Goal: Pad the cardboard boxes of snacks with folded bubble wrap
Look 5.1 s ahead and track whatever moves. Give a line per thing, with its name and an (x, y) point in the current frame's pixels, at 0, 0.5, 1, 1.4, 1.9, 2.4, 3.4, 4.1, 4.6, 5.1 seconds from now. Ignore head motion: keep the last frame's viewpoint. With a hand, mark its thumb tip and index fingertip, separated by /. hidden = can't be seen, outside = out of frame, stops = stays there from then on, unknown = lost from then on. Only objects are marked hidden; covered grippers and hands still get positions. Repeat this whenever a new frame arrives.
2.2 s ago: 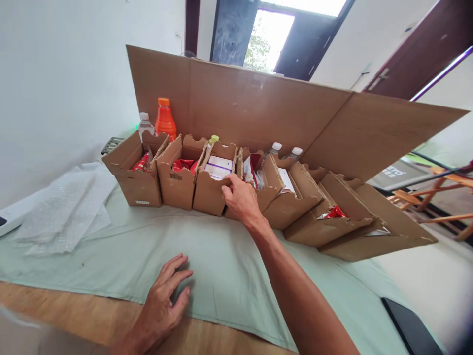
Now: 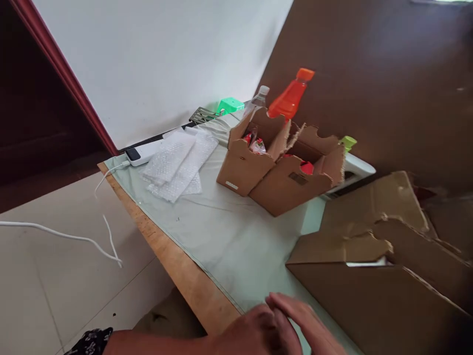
cardboard box of white and purple packs: (384, 291) (384, 291) (384, 291) (384, 291) (384, 291) (384, 291) (384, 291) (384, 291) (384, 291) (394, 308)
bubble wrap strip: (185, 166) (180, 163) (176, 196) (231, 193) outside outside outside (386, 274) (368, 190) (368, 190)

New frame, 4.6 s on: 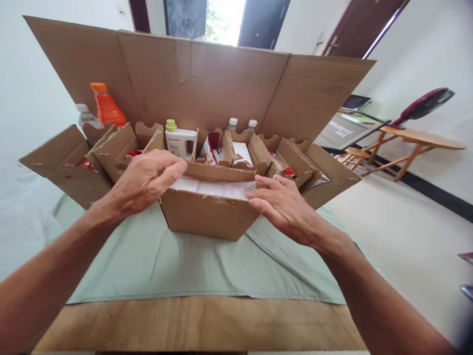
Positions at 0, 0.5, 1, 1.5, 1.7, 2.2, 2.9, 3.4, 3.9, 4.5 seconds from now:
cardboard box of white and purple packs: (211, 205) (210, 200) (166, 217) (161, 223) (148, 216) (152, 209) (174, 167) (171, 155) stops
cardboard box of red snack bags: (129, 148) (129, 148) (129, 148) (129, 148) (129, 148) (129, 148) (129, 148) (129, 148) (129, 148) (124, 164)
left hand: (186, 165)/(187, 172) (179, 198)/(172, 176) (115, 243)/(105, 205) (136, 278)/(90, 244) (148, 287)/(101, 252) (164, 282)/(129, 248) (192, 204)/(173, 175) (180, 209)/(183, 203) (150, 223)/(159, 220) (95, 235)/(98, 225)
right hand: (250, 196)/(243, 204) (241, 205)/(246, 186) (211, 234)/(222, 197) (199, 199)/(198, 181) (186, 182)/(190, 165) (178, 178)/(181, 162) (189, 200)/(191, 196) (190, 206)/(189, 191) (158, 223)/(153, 204) (127, 168)/(122, 169)

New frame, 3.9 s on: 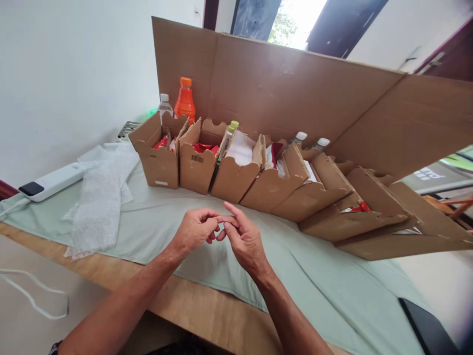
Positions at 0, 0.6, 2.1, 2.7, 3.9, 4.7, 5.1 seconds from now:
cardboard box of red snack bags: (200, 157) (195, 158) (266, 209) stops
bubble wrap strip: (100, 202) (100, 202) (100, 202) (94, 207) (226, 282) (209, 310) (222, 281)
left hand: (218, 222)/(224, 222) (165, 216)/(166, 207) (169, 263)/(180, 242) (156, 307)/(171, 294) (190, 240)/(187, 228) (219, 260)/(232, 245) (169, 312)/(202, 277)
right hand: (225, 224)/(221, 204) (204, 164)/(199, 164) unknown

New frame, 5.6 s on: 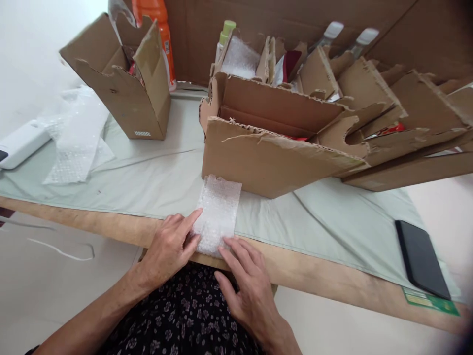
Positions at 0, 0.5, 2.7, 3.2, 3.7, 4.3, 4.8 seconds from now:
cardboard box of red snack bags: (272, 140) (272, 140) (275, 145) (276, 133) (274, 147) (196, 157) (145, 138)
bubble wrap strip: (217, 217) (219, 227) hidden (225, 140) (228, 136) (228, 136) hidden
left hand: (195, 230)/(203, 210) (195, 242)/(206, 238) (219, 162)/(241, 154) (219, 163)/(237, 140) (227, 167)/(214, 131) (163, 218)/(148, 194) (162, 212)/(117, 181)
right hand: (223, 268)/(217, 249) (228, 253)/(223, 241) unknown

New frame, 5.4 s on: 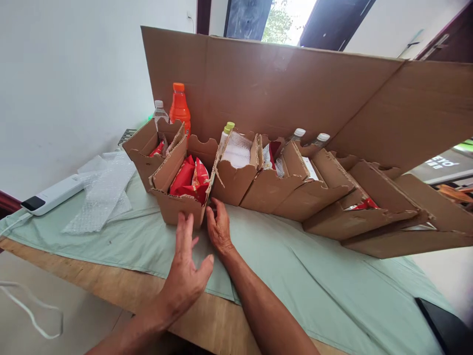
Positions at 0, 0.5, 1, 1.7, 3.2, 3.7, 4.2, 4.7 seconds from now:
cardboard box of red snack bags: (186, 184) (197, 159) stops
cardboard box of red and white snack packets: (150, 151) (150, 151) (152, 155) (186, 239) (268, 220) stops
bubble wrap strip: (101, 195) (101, 195) (101, 195) (101, 195) (104, 194) (207, 271) (233, 307) outside
left hand: (206, 252)/(191, 215) (209, 219)/(205, 195) (162, 259)/(168, 245) (132, 261)/(111, 233) (107, 223)/(112, 222) (261, 346)/(270, 334) (178, 242)/(176, 231) (272, 319)/(294, 327)
right hand: (209, 206)/(208, 197) (208, 209)/(206, 202) (166, 170)/(161, 150) (260, 239)/(257, 217) (274, 257)/(284, 247) (253, 333)/(249, 298) outside/(284, 349) outside

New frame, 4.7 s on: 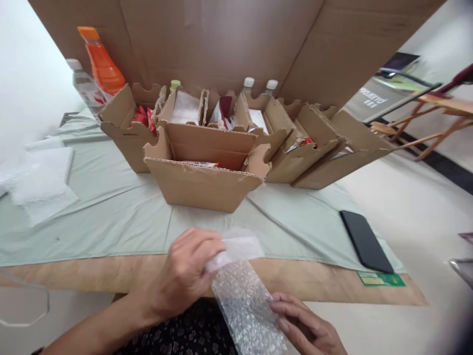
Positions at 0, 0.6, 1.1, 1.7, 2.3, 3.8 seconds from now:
bubble wrap strip: (244, 291) (267, 248) (263, 246) (257, 239) (253, 236) (252, 262)
left hand: (214, 250)/(228, 250) (222, 328)/(260, 305) (239, 287)/(254, 288) (237, 270)/(247, 251) (233, 258)/(239, 250) (232, 259)/(244, 250)
right hand: (278, 318)/(270, 310) (297, 331)/(288, 305) (286, 335)/(295, 303) (266, 300)/(259, 287) (263, 283)/(261, 271) (266, 279)/(262, 260)

